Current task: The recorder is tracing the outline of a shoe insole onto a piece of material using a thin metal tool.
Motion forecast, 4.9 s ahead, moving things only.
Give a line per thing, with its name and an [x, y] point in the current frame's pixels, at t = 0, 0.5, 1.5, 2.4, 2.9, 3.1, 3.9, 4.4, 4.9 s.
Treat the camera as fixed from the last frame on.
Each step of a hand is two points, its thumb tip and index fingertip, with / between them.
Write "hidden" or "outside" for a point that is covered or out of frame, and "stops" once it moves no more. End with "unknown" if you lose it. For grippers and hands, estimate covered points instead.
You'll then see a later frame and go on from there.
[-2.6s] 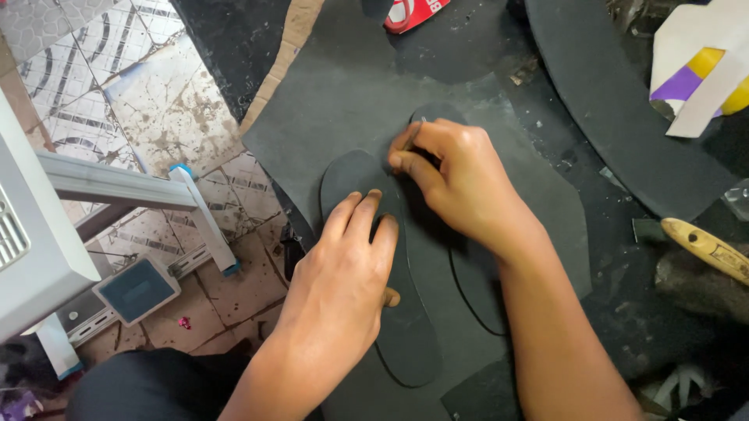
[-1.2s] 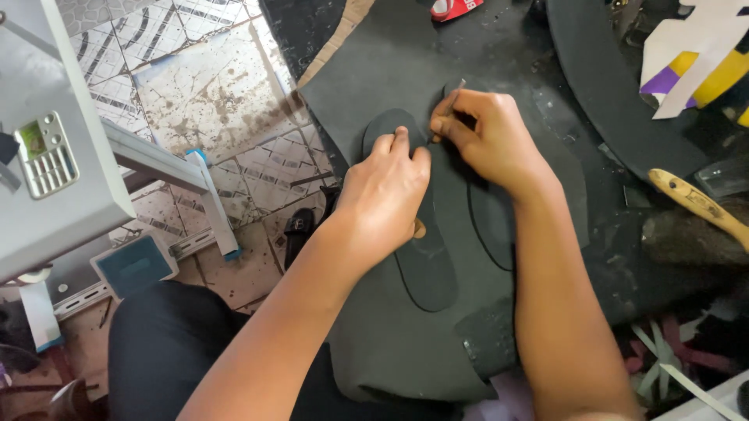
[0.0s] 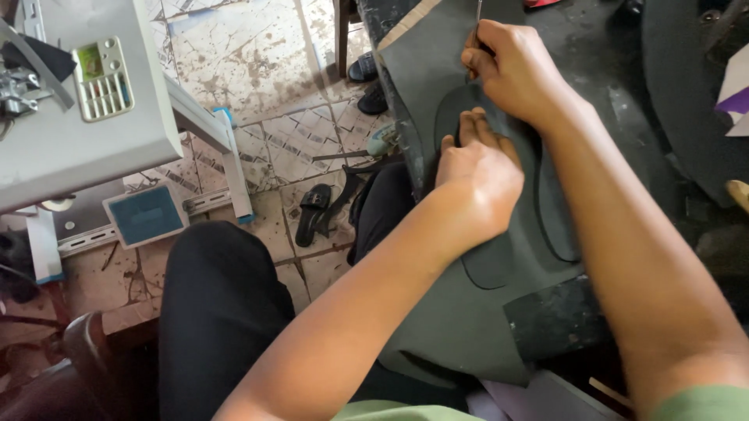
thin metal tracing tool: [476, 29] [443, 59] [425, 93] [683, 132] [639, 232] [694, 251] [620, 224] [616, 219] [643, 235]
left hand: [491, 199]/[486, 131] [503, 192]/[495, 128] [508, 206]/[503, 136] [481, 122]/[485, 122] [489, 194]/[488, 149] [490, 198]/[489, 157] [489, 201]/[494, 129] [556, 157]/[566, 132] [571, 190]/[566, 141]
right hand: [468, 53]/[472, 56] [442, 75]/[449, 71] [428, 112]/[431, 107] [657, 117]/[636, 135] [609, 213]/[609, 211] [689, 231]/[681, 224] [610, 213]/[605, 197] [606, 210]/[599, 198] [641, 215]/[614, 199]

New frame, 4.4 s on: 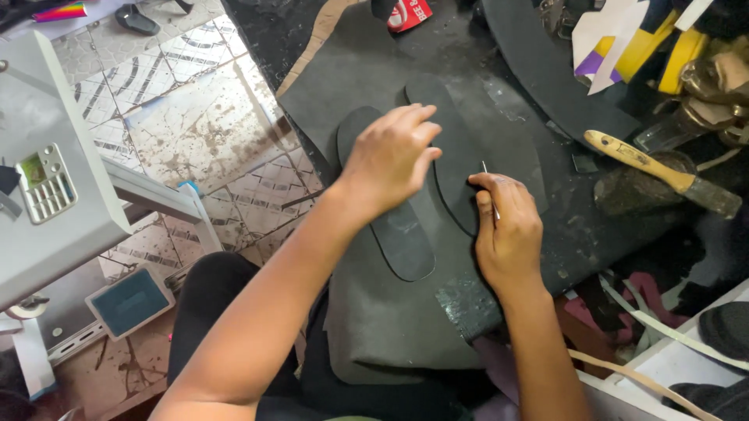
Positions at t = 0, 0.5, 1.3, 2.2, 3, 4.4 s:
thin metal tracing tool: [491, 194] [518, 202] [577, 19] [446, 28] [396, 37] [396, 50]
left hand: [433, 154]/[433, 130] [467, 178]/[449, 137] [476, 160]/[456, 133] [475, 149]/[448, 105] [469, 134]/[459, 104] [468, 138]/[462, 118]
right hand: [479, 189]/[474, 180] [506, 185]/[489, 176] [568, 13]/[551, 2] [434, 29]/[438, 32] [391, 56]/[401, 55] [390, 66]/[399, 61]

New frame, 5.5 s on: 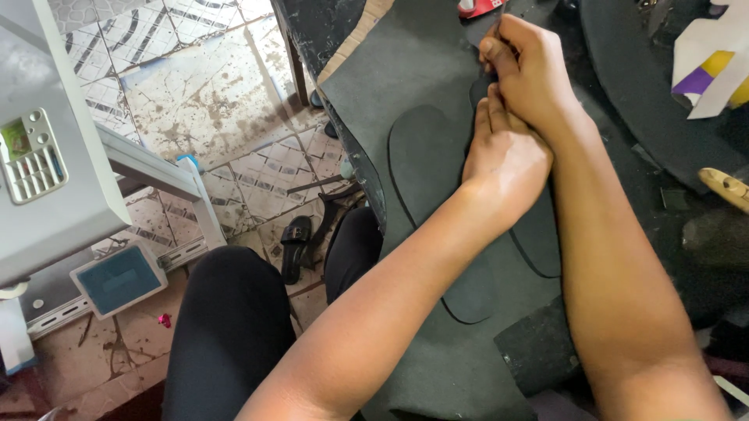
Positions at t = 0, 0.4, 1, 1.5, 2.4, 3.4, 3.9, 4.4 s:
thin metal tracing tool: [496, 33] [499, 33] [506, 31] [517, 32] [541, 38] [538, 49] [562, 77] [565, 79]
left hand: [531, 147]/[526, 103] [532, 151]/[523, 115] [531, 147]/[524, 107] [527, 149]/[519, 103] [538, 158]/[522, 104] [548, 164]/[523, 99] [546, 168]/[521, 100] [546, 170]/[523, 105]
right hand: [485, 40]/[490, 52] [489, 40]/[495, 50] [496, 32]/[501, 45] [506, 34]/[509, 46] [528, 39]/[528, 52] [520, 59]/[521, 60] [542, 85]/[545, 86] [547, 102]/[553, 94]

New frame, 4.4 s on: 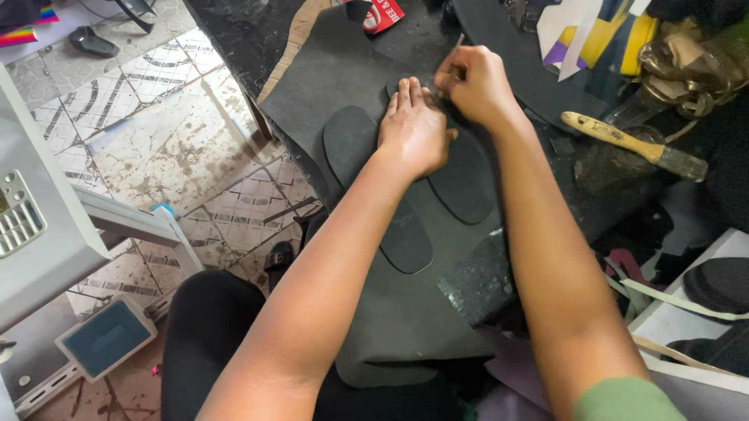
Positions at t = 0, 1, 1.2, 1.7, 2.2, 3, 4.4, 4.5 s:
thin metal tracing tool: [449, 61] [472, 95] [451, 65] [481, 101] [506, 129] [521, 173] [507, 197] [508, 197]
left hand: [452, 136]/[422, 87] [447, 127]/[419, 82] [447, 126]/[418, 82] [448, 125]/[420, 82] [450, 124]/[421, 79] stops
right hand: [441, 81]/[445, 75] [462, 106]/[466, 105] [444, 81]/[449, 77] [469, 113]/[471, 115] [493, 136]/[493, 138] [508, 171]/[507, 175] [494, 197]/[497, 202] [496, 198]/[497, 201]

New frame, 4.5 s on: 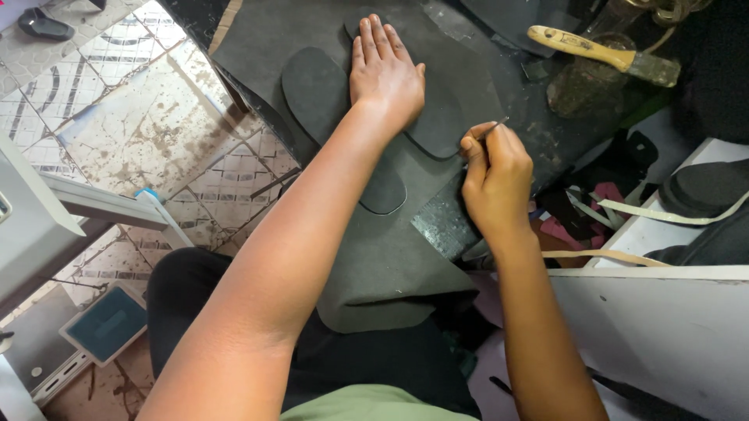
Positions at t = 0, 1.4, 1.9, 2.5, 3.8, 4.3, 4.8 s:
thin metal tracing tool: [483, 136] [499, 121] [491, 75] [428, 15] [501, 145] [520, 147] [513, 150]
left hand: [419, 65]/[385, 23] [420, 66]/[386, 25] [423, 67]/[389, 25] [423, 65]/[389, 23] [425, 63]/[390, 20] [425, 65]/[426, 42] [456, 124]/[432, 65]
right hand: [471, 139]/[472, 141] [482, 122]/[483, 129] [477, 82]/[481, 90] [420, 25]/[426, 25] [485, 143]/[485, 149] [502, 138]/[497, 146] [493, 143]/[494, 147]

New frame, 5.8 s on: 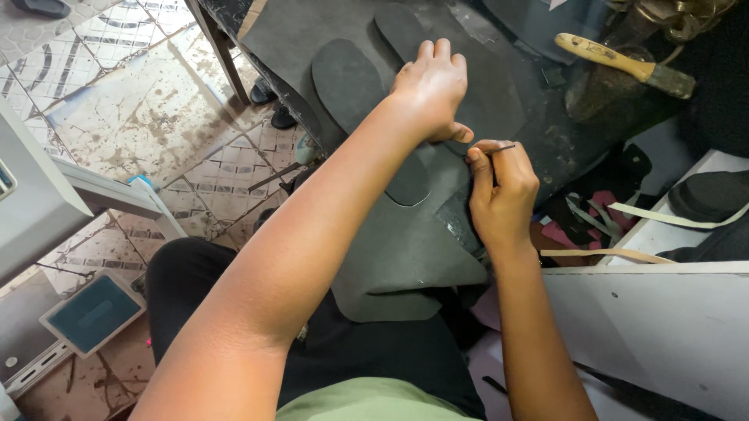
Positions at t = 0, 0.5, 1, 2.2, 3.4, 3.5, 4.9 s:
thin metal tracing tool: [489, 151] [484, 153] [491, 154] [475, 153] [475, 159] [485, 158] [473, 139]
left hand: [465, 141]/[448, 72] [464, 141]/[448, 70] [457, 134]/[451, 83] [454, 130]/[452, 70] [452, 130]/[450, 70] [453, 130]/[450, 70] [428, 106]/[445, 81]
right hand: [476, 148]/[478, 150] [471, 149]/[472, 150] [477, 150]/[480, 151] [471, 154]/[471, 153] [465, 155]/[466, 154] [473, 154]/[475, 157] [463, 143]/[463, 140]

